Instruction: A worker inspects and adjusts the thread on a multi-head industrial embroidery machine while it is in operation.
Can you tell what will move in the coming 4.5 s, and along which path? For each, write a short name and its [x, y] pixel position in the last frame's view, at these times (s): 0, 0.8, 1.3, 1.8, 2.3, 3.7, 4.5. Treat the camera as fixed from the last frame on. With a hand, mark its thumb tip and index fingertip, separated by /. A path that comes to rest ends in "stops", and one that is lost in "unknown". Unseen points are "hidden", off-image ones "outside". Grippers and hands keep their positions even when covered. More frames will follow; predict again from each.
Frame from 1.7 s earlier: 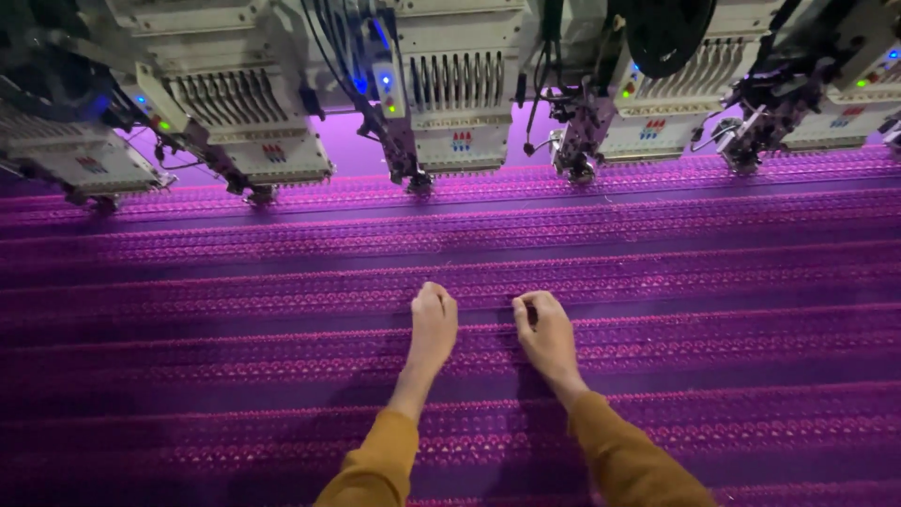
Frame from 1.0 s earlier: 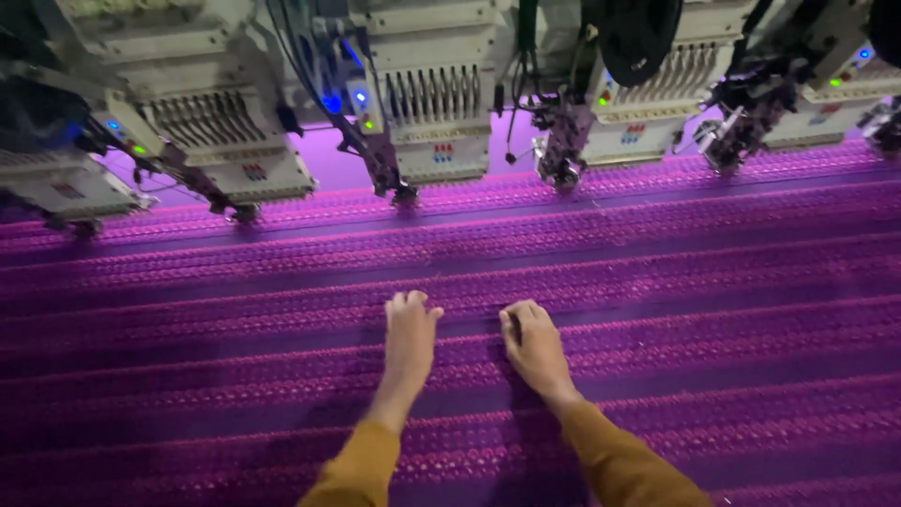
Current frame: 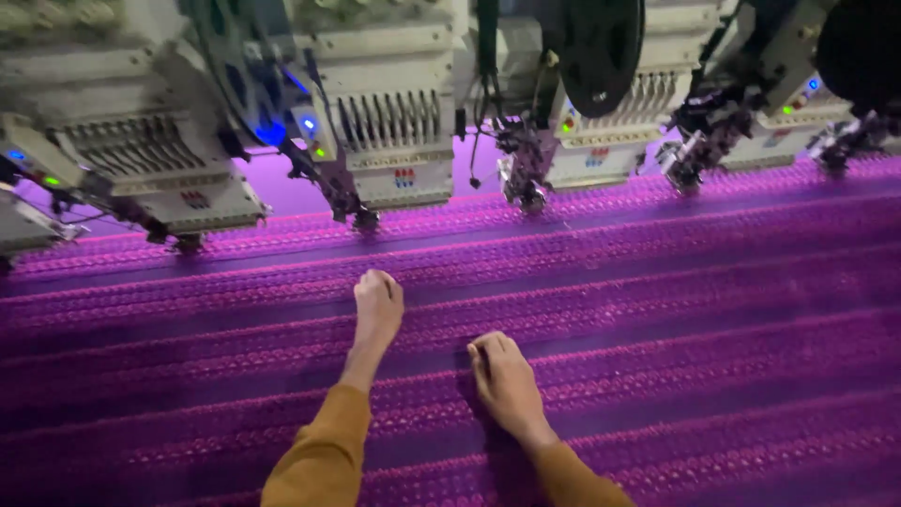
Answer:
left hand: [389, 280]/[390, 284] [416, 386]/[423, 390] outside outside outside outside outside
right hand: [472, 352]/[473, 353] [469, 381]/[467, 382] outside outside outside unknown

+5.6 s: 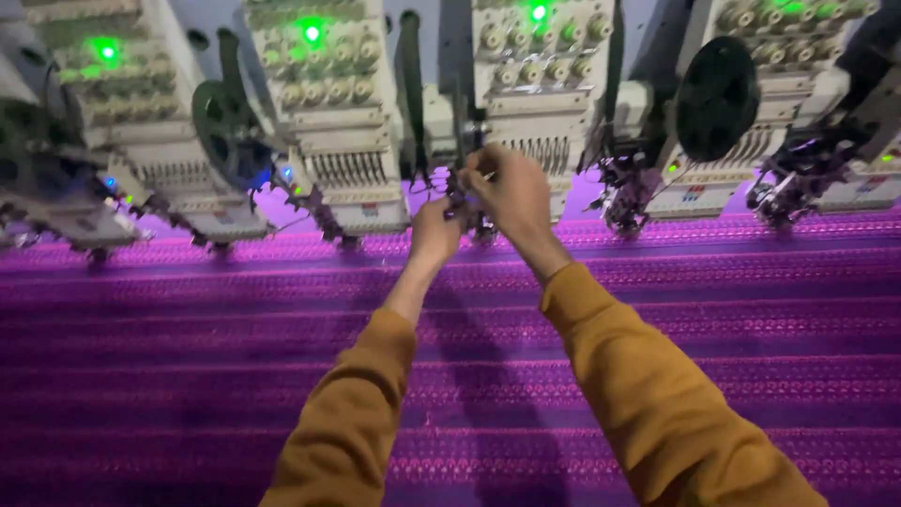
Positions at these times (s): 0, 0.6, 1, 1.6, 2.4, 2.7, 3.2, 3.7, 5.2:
dark spoked reel: [462, 120] [462, 120] [462, 120] [462, 120] [462, 120] [462, 120] [462, 120] [267, 128] [209, 148]
left hand: [466, 211]/[467, 200] [438, 441]/[436, 428] outside outside outside outside [178, 278]/[189, 275] [272, 198]/[286, 205] [175, 204]/[180, 197]
right hand: [464, 173]/[469, 169] [490, 407]/[492, 411] outside/[432, 506] outside outside outside [159, 285]/[171, 275] [163, 169]/[181, 150] [61, 184]/[89, 172]

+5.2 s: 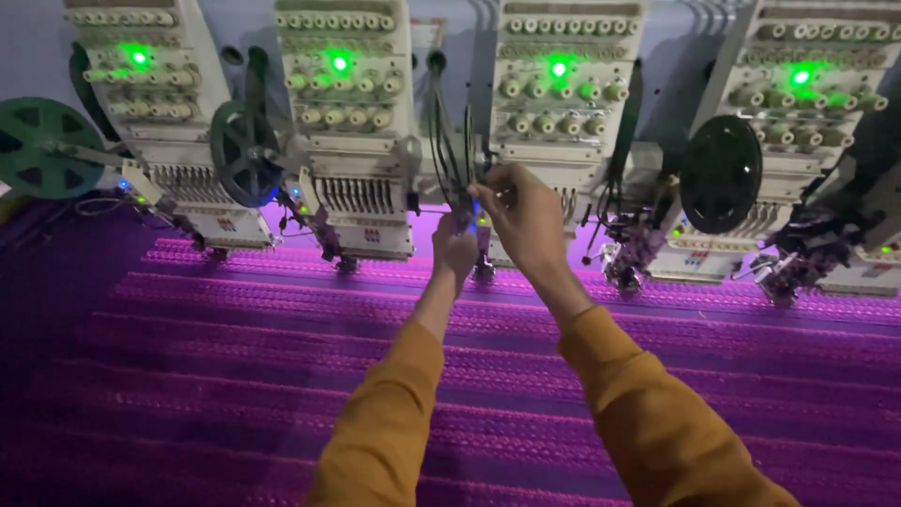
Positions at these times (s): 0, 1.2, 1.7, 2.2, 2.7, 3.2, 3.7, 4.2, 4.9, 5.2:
green spoked reel: [42, 146] [42, 146] [42, 146] [42, 146] [78, 123] [44, 142] [44, 142] [44, 142] [44, 142] hidden
left hand: [479, 218]/[476, 210] [300, 216]/[291, 203] [266, 218]/[283, 219] [124, 214]/[143, 215] [122, 187]/[115, 173] [72, 212]/[68, 204] [248, 236]/[244, 222] [277, 213]/[285, 206] [415, 241]/[430, 236] [504, 236]/[506, 228]
right hand: [470, 189]/[487, 179] [272, 172]/[283, 160] [220, 183]/[246, 174] [93, 209]/[129, 214] [37, 170]/outside [47, 213]/[6, 178] [229, 279]/[214, 273] [231, 205]/[209, 165] [459, 168]/[453, 145] [479, 159]/[478, 143]

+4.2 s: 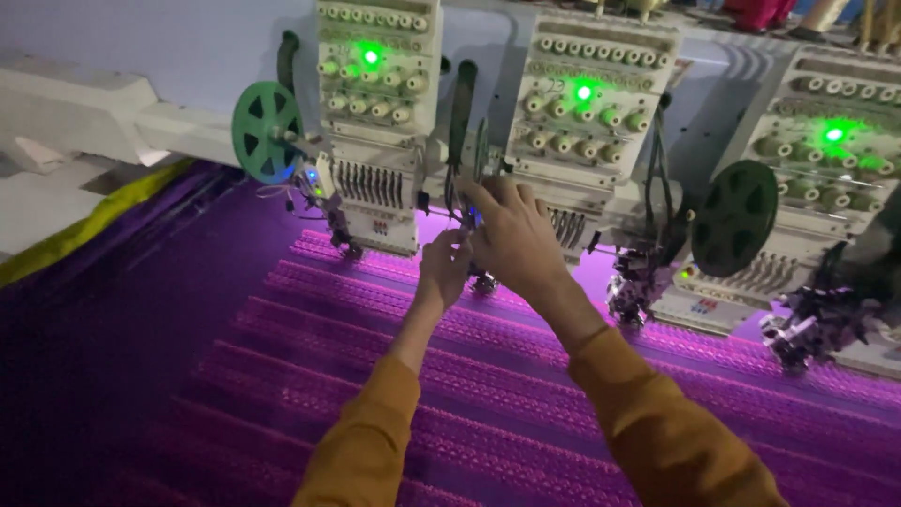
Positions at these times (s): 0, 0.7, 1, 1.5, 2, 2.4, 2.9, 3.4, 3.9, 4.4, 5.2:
dark spoked reel: [481, 162] [501, 177] [501, 177] [501, 177] [501, 177] hidden hidden hidden hidden hidden hidden
dark spoked reel: [734, 217] [734, 217] [775, 227] outside outside outside outside hidden hidden hidden hidden
dark spoked reel: hidden outside outside outside [863, 250] [714, 212] stops
dark spoked reel: hidden hidden outside outside outside outside outside outside outside outside [885, 253]
left hand: [471, 238]/[471, 231] [623, 294]/[636, 291] [725, 306]/[723, 297] [690, 319]/[673, 295] [787, 332]/[777, 321] [752, 336]/[742, 321] [818, 472]/[823, 470] outside [878, 334]/[862, 315] [893, 330]/[866, 316] outside
right hand: [477, 235]/[459, 189] [778, 244]/[781, 218] [788, 234]/[794, 218] [872, 308]/[875, 297] outside outside outside outside outside outside outside

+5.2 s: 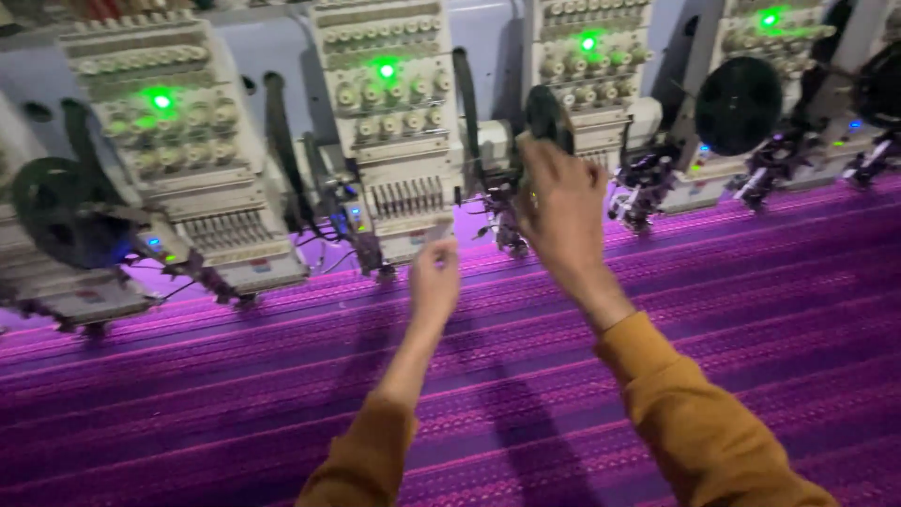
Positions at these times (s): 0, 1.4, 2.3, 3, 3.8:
left hand: [452, 247]/[454, 242] [560, 316]/[544, 279] unknown
right hand: [525, 194]/[519, 144] [614, 300]/[604, 261] unknown

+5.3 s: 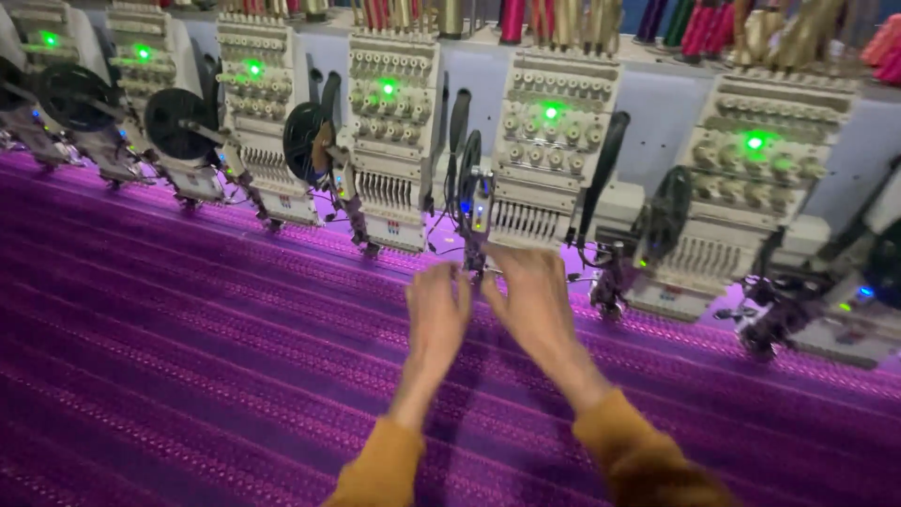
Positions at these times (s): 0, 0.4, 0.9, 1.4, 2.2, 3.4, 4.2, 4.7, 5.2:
black spoked reel: [470, 176] [468, 163] [466, 159] [366, 160] [366, 160] [366, 160] [366, 160] hidden hidden
black spoked reel: [667, 218] [667, 218] [667, 218] [667, 218] [500, 177] [579, 199] [458, 161] stops
black spoked reel: [884, 268] [884, 268] [884, 268] [884, 268] [884, 268] [884, 268] [884, 268] [651, 205] [664, 209]
left hand: [462, 276]/[461, 272] [461, 208]/[459, 198] [453, 226]/[457, 224] [524, 263]/[524, 258] [479, 237]/[486, 235] [575, 264]/[584, 265] [598, 285]/[599, 273] [633, 286]/[644, 273] [753, 307]/[760, 304]
right hand: [488, 275]/[481, 249] [474, 197]/[451, 163] [458, 209]/[445, 174] [619, 246]/[596, 218] [472, 206]/[463, 175] [582, 226]/[585, 189] [661, 232]/[662, 203] [647, 248]/[649, 221] [869, 294]/[868, 262]

